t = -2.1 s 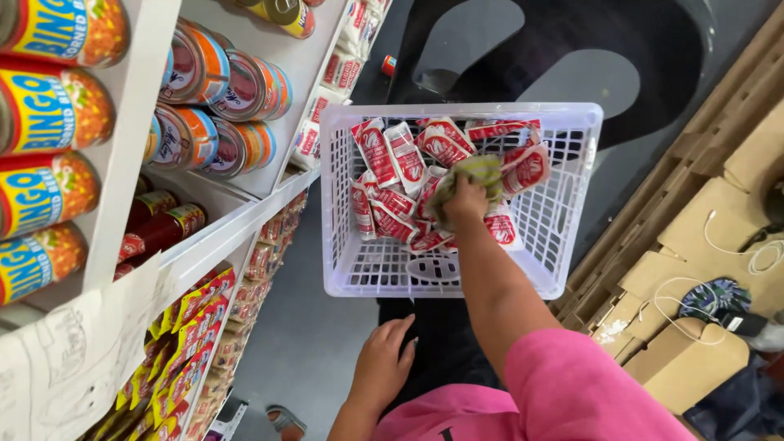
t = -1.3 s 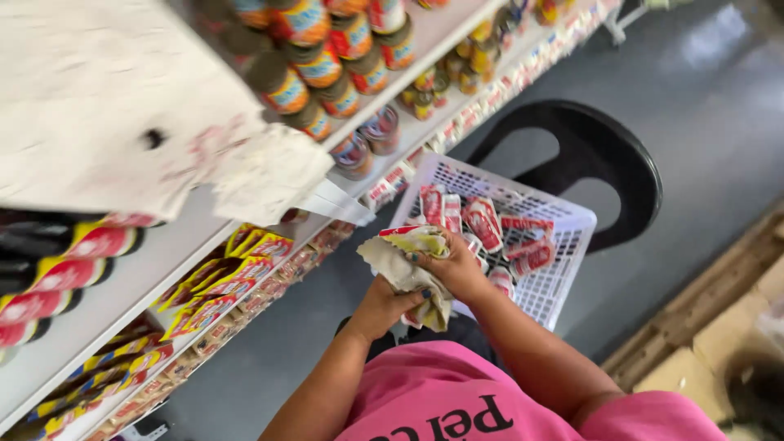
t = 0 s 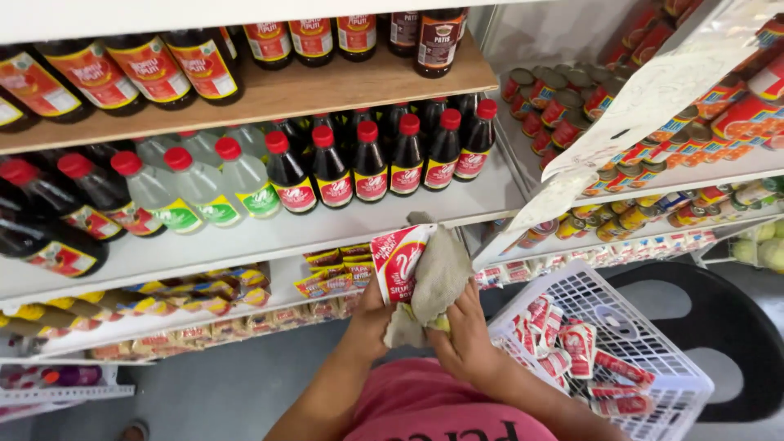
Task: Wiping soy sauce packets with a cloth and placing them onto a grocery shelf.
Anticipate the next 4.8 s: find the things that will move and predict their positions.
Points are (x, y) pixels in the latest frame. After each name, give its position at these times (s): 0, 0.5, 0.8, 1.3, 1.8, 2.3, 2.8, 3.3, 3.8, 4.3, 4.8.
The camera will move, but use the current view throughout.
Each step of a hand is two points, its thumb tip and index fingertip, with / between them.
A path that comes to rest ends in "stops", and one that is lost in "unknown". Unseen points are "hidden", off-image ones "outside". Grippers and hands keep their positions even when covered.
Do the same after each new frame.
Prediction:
grey-green cloth with yellow stripes: (435, 279) (442, 276) (477, 257) (472, 296) (478, 272) (425, 263) (453, 271) (448, 287) (393, 293) (417, 270) outside
red and white soy sauce pouch: (402, 263) (417, 244) (450, 249) (406, 231) (458, 226) (432, 219) (404, 240) (355, 233) (319, 238) (304, 252) outside
left hand: (409, 306)/(404, 255) (417, 272)/(431, 251) (459, 273)/(452, 236) (400, 220)/(407, 196) (466, 282)/(429, 208) (393, 249)/(413, 211) (405, 259)/(423, 252) (304, 203)/(359, 181) (303, 228)/(298, 177) (351, 251)/(274, 171) outside
right hand: (432, 327)/(422, 296) (433, 350)/(429, 319) (460, 303)/(458, 261) (480, 308)/(468, 291) (461, 295)/(463, 279) (407, 317)/(413, 269) (481, 285)/(469, 266) (458, 306)/(447, 293) (385, 324)/(387, 318) (433, 298)/(421, 251) outside

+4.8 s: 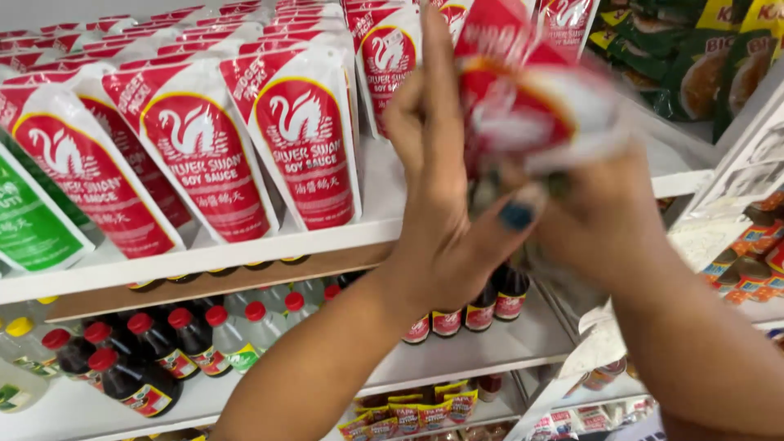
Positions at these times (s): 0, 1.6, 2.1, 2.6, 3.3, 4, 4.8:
grey-green cloth with yellow stripes: (527, 227) (549, 352) outside outside outside outside outside
red and white soy sauce pouch: (533, 98) (421, 95) stops
left hand: (533, 199)/(435, 38) (543, 341)/(548, 317) outside outside outside (585, 436)/(598, 431) (513, 430)/(557, 416)
right hand: (511, 193)/(504, 175) (557, 375)/(584, 332) outside outside outside outside outside

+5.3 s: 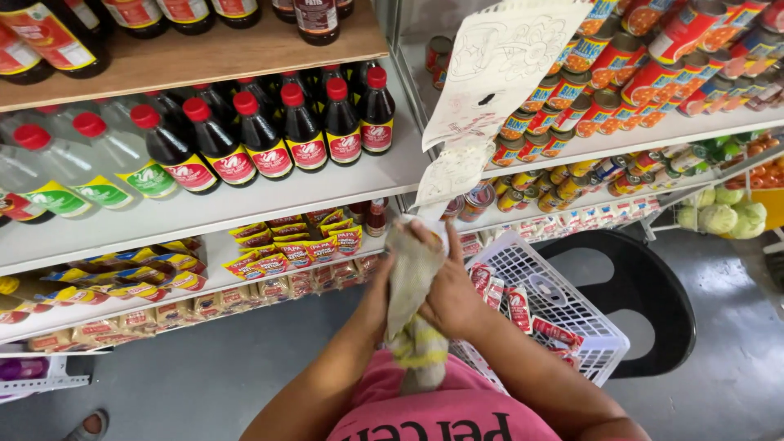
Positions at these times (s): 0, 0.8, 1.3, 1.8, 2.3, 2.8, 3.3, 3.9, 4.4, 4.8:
grey-green cloth with yellow stripes: (414, 294) (421, 281) (437, 274) (460, 290) (395, 254) (382, 244) (395, 290) outside outside outside
red and white soy sauce pouch: (414, 245) (432, 261) (421, 234) (431, 261) (393, 223) (365, 229) (321, 241) outside outside outside
left hand: (392, 248)/(416, 241) (393, 247)/(427, 243) (415, 248)/(416, 206) (421, 262)/(393, 210) (366, 242)/(397, 234) (351, 261)/(382, 245) (314, 250)/(325, 222) unknown
right hand: (416, 283)/(399, 253) (422, 287)/(407, 256) (425, 277)/(446, 231) (440, 260)/(453, 228) (399, 289)/(398, 242) (387, 290)/(370, 244) (415, 286)/(385, 253) outside outside outside

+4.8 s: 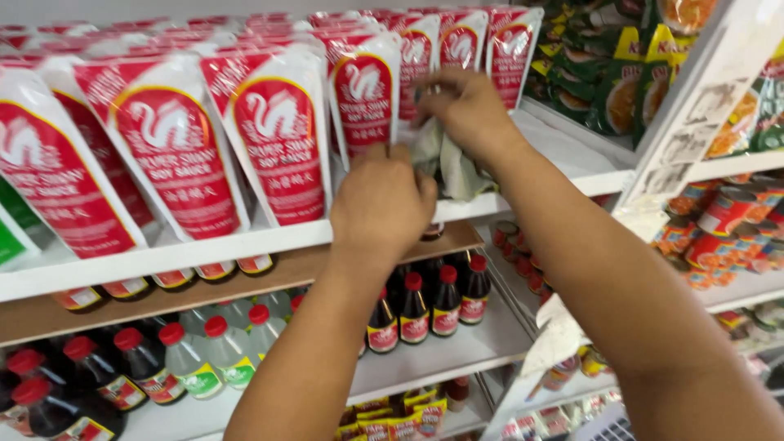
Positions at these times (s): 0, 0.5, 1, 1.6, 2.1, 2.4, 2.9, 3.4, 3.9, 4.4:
grey-green cloth with yellow stripes: (447, 159) (521, 403) outside outside outside outside (585, 432) (587, 419) (602, 422) outside
left hand: (425, 185)/(399, 162) (517, 398)/(504, 381) outside outside outside outside (519, 417)/(553, 419) (534, 402)/(564, 407) (554, 411)/(567, 407) outside
right hand: (424, 107)/(414, 86) (521, 438)/(538, 385) outside outside outside outside outside outside/(564, 422) outside/(577, 410) (636, 408)/(623, 396)

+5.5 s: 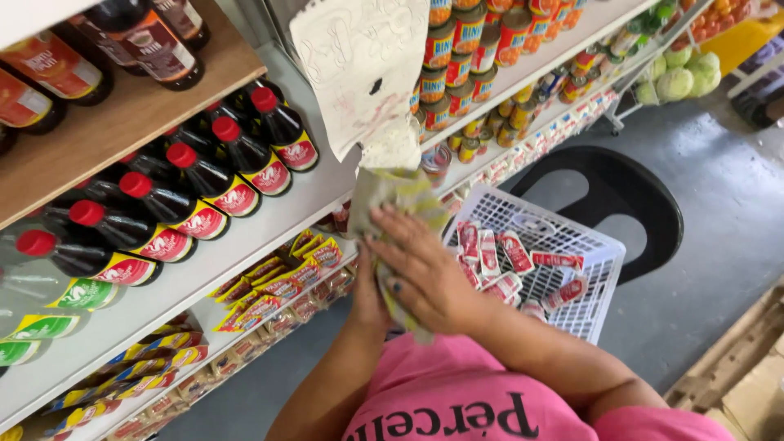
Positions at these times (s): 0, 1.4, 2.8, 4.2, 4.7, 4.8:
grey-green cloth with yellow stripes: (394, 227) (305, 381) (106, 44) (559, 298) (544, 296) (537, 314)
left hand: (367, 237)/(408, 223) (229, 338)/(153, 294) outside (503, 309)/(501, 301) (507, 304)/(504, 293) (512, 303)/(511, 283)
right hand: (394, 282)/(368, 241) (314, 376)/(265, 349) outside (534, 308)/(550, 289) (513, 308)/(531, 293) (520, 306)/(525, 295)

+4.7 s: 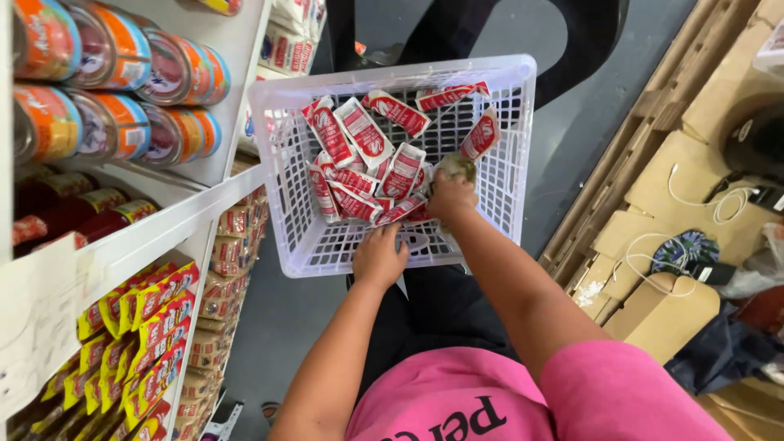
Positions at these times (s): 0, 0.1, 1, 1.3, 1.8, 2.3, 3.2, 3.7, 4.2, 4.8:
grey-green cloth with yellow stripes: (454, 172) (453, 207) (331, 435) outside outside outside outside hidden hidden hidden
red and white soy sauce pouch: (430, 233) (425, 240) (355, 354) (315, 397) outside outside outside outside hidden hidden
left hand: (403, 245)/(397, 225) (406, 244)/(395, 214) (316, 376)/(332, 310) outside/(232, 378) outside outside outside unknown
right hand: (426, 210)/(440, 174) (429, 213)/(432, 187) outside/(340, 427) outside outside outside outside unknown

